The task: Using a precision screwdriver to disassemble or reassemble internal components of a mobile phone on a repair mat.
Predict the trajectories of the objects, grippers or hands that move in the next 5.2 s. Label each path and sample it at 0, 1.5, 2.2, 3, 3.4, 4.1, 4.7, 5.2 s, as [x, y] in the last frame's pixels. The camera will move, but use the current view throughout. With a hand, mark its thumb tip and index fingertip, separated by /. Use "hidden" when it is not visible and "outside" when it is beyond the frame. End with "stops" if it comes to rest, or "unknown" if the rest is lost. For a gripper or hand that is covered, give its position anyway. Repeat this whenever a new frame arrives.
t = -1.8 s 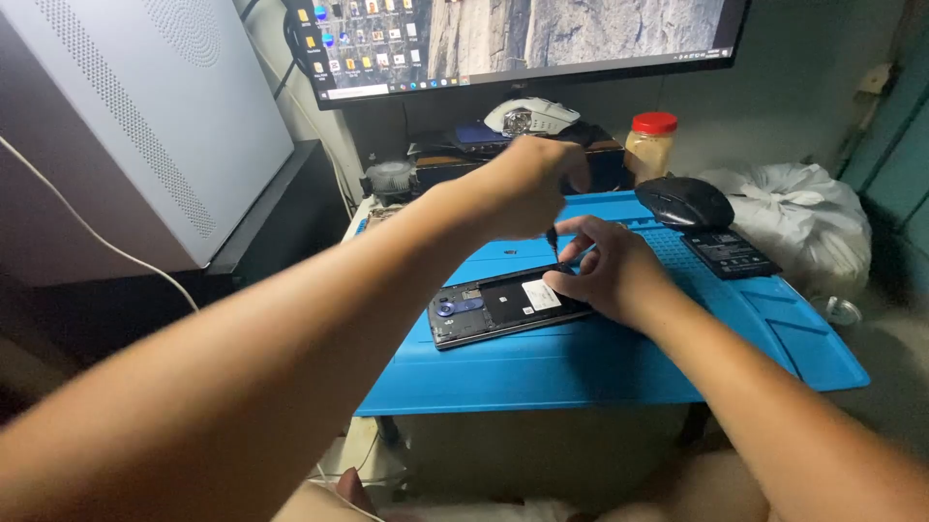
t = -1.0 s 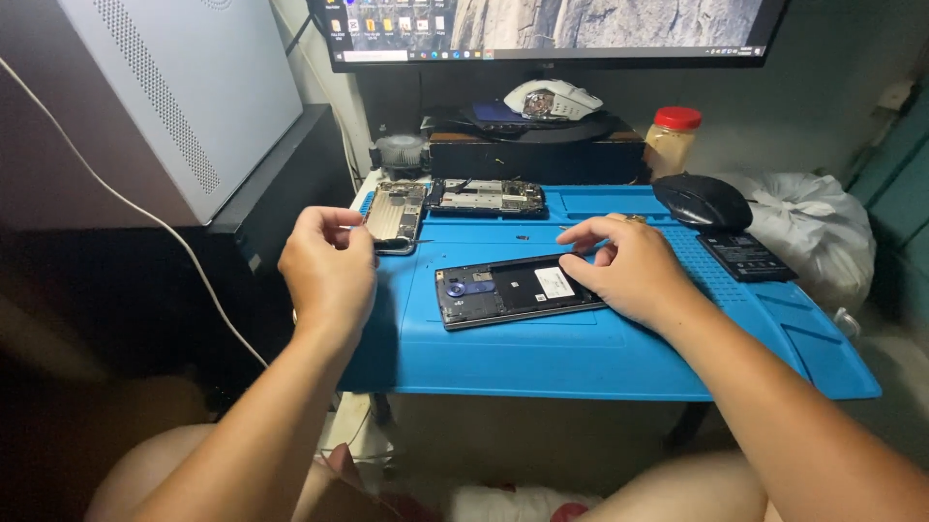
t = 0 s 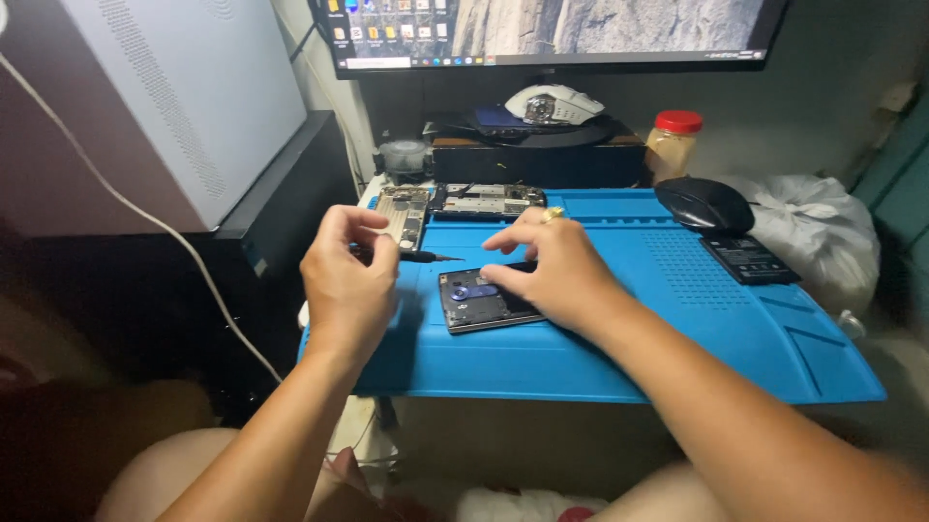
black precision screwdriver: [405, 255] [423, 261] [412, 240] [421, 240] [432, 234] [429, 233] [434, 239] [385, 241]
left hand: [382, 243]/[384, 228] [412, 245]/[409, 222] [403, 220]/[405, 198] [423, 214]/[440, 186] [444, 208]/[457, 198] [440, 200]/[451, 192] [446, 210]/[462, 200] [374, 222]/[386, 193]
right hand: [485, 273]/[489, 251] [482, 275]/[485, 272] [458, 292]/[474, 259] [454, 305]/[473, 272] [452, 325]/[469, 277] [452, 337]/[467, 278] [454, 334]/[469, 278] [465, 334]/[472, 278]

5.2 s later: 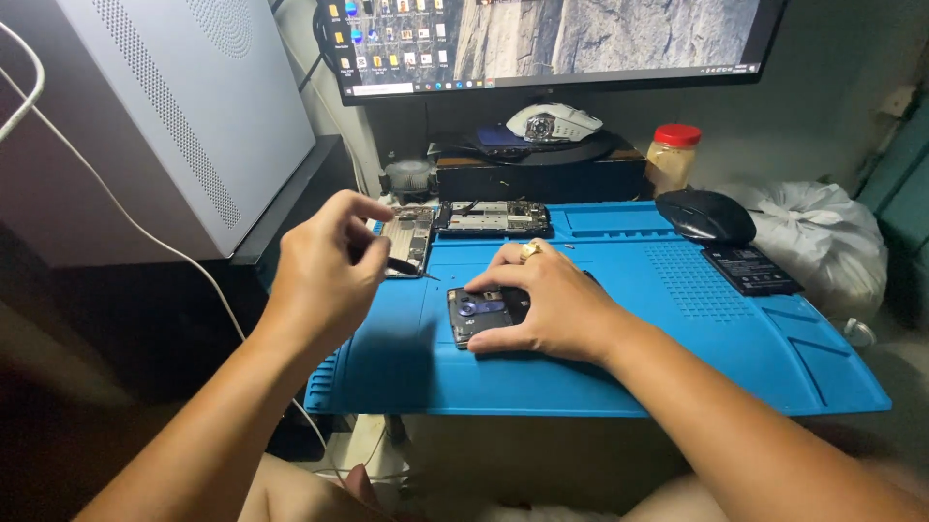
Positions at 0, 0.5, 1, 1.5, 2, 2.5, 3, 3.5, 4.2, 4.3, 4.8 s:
black precision screwdriver: [390, 262] [385, 265] [378, 266] [394, 268] [442, 263] [447, 270] [454, 275] [454, 276] [436, 265] [434, 268] [442, 283]
left hand: [380, 245]/[390, 216] [375, 252]/[378, 227] [367, 250]/[369, 225] [382, 250]/[383, 224] [433, 253]/[421, 227] [440, 258]/[433, 231] [446, 262]/[441, 235] [446, 265]/[441, 238] [424, 245]/[431, 218] [421, 247]/[433, 215] [431, 249]/[457, 219]
right hand: [470, 351]/[476, 295] [488, 336]/[500, 286] [517, 279]/[508, 277] [514, 281]/[507, 272] [509, 286]/[507, 266] [508, 289]/[507, 276] [513, 284]/[514, 280] [515, 283]/[515, 281] [512, 290]/[506, 278] [511, 293]/[504, 282] [506, 293]/[504, 288]

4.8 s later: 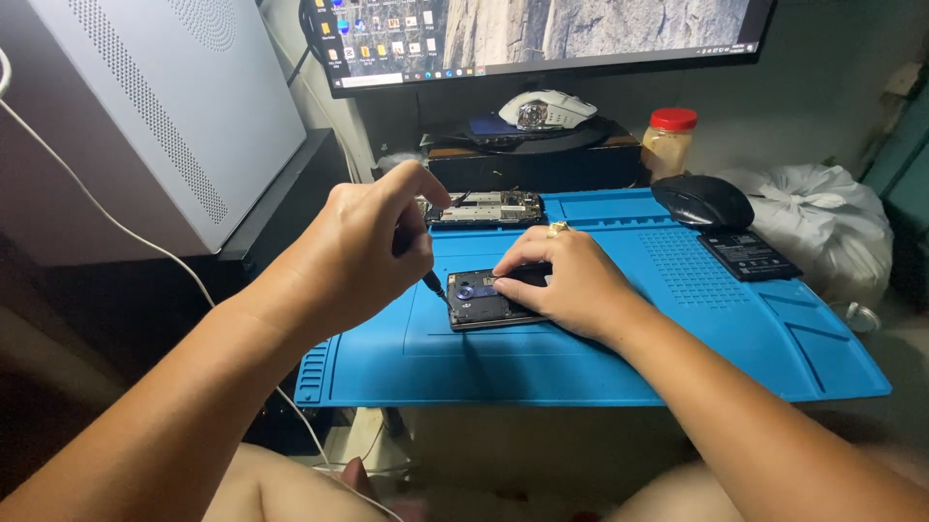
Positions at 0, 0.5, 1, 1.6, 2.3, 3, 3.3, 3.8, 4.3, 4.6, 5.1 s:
black precision screwdriver: [427, 274] [439, 281] [441, 274] [444, 277] [437, 279] [437, 280] [424, 261] [408, 243] [409, 236] [437, 234] [453, 243]
left hand: [414, 240]/[440, 209] [435, 247]/[470, 220] [448, 227]/[468, 218] [450, 241]/[480, 226] [435, 248]/[462, 224] [432, 237]/[463, 223] [413, 229]/[442, 206] [394, 224]/[408, 203] [391, 215]/[405, 191] [415, 211]/[430, 187] [437, 220]/[451, 190]

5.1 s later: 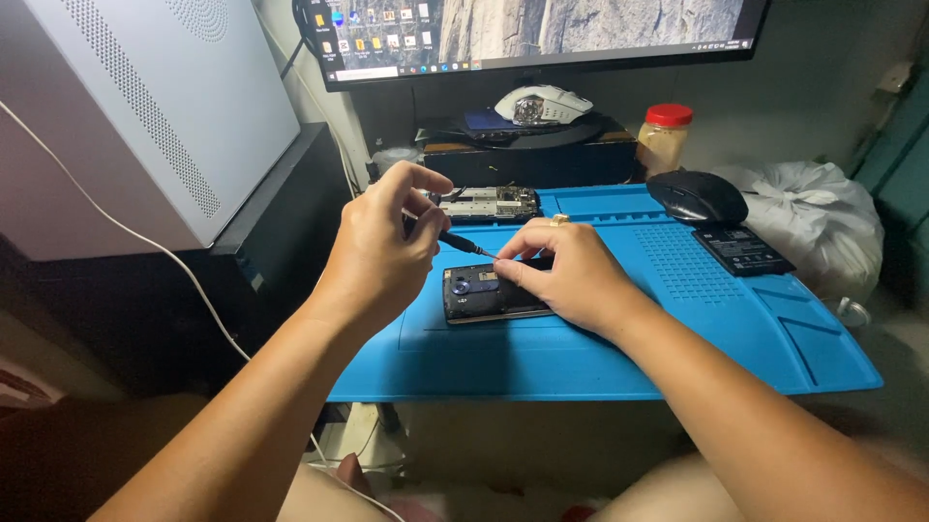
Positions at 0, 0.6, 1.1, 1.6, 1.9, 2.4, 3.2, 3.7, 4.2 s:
left hand: [432, 215]/[446, 184] [433, 216]/[444, 188] [430, 212]/[442, 187] [431, 213]/[442, 186] [436, 213]/[444, 186] [433, 201]/[445, 177] [446, 192]/[461, 171] [446, 196]/[463, 174] [475, 198]/[492, 188]

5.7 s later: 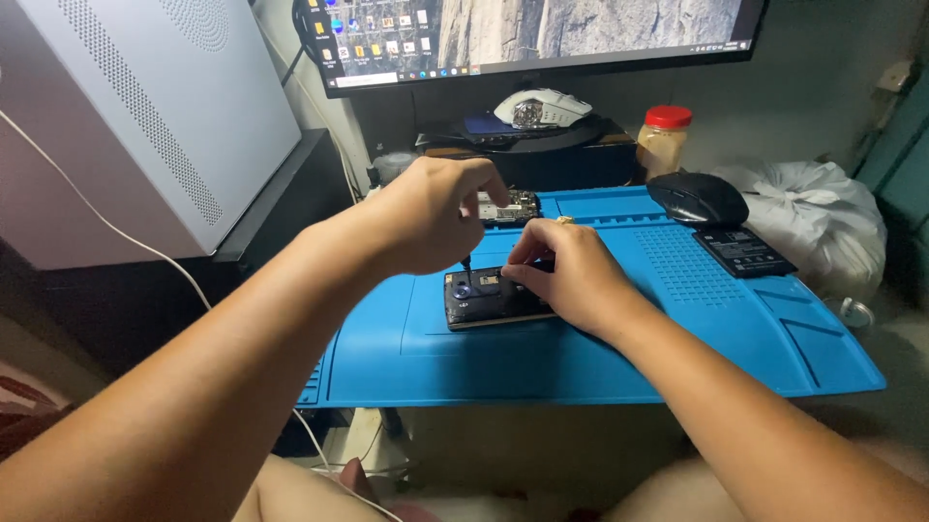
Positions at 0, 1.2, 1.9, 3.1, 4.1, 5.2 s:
black precision screwdriver: [464, 258] [464, 241] [479, 238] [483, 242] [483, 237] [487, 245]
left hand: [470, 212]/[498, 201] [444, 210]/[457, 189] [462, 196]/[479, 171] [481, 193]/[502, 175] [476, 191]/[503, 189] [491, 197]/[509, 198]

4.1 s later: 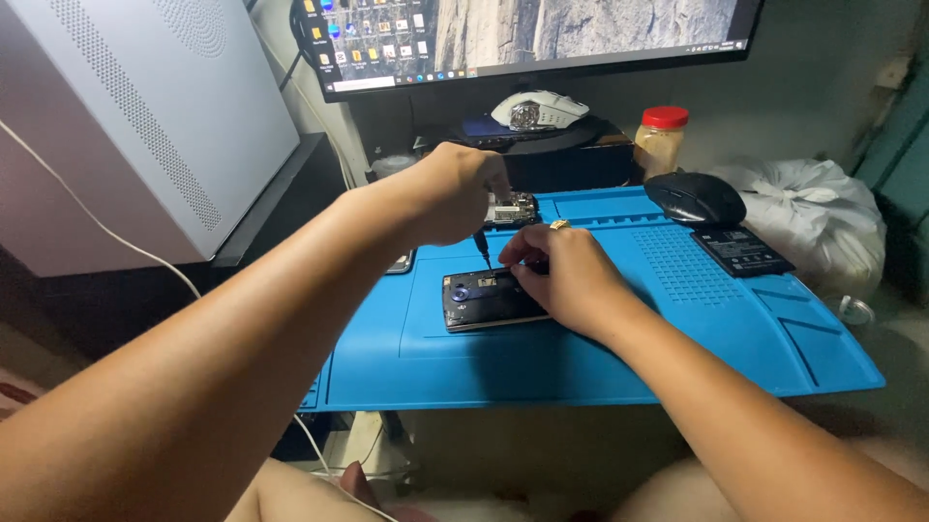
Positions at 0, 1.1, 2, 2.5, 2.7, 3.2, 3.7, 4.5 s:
black precision screwdriver: [480, 239] [484, 247] [423, 249] [424, 261] [427, 261] stops
tiny black phone component: hidden hidden hidden [513, 248] [513, 248] [542, 223] [566, 201] hidden
left hand: [473, 193]/[500, 191] [489, 199]/[506, 200] [396, 229]/[400, 223] [403, 233]/[405, 226] [404, 232]/[406, 223] [406, 232]/[410, 223] stops
right hand: [519, 272]/[510, 264] [520, 273]/[511, 267] [511, 264]/[506, 265] [539, 301]/[551, 249] [554, 263]/[552, 251] [526, 249]/[531, 251] [575, 197]/[572, 194] [573, 203]/[579, 212]

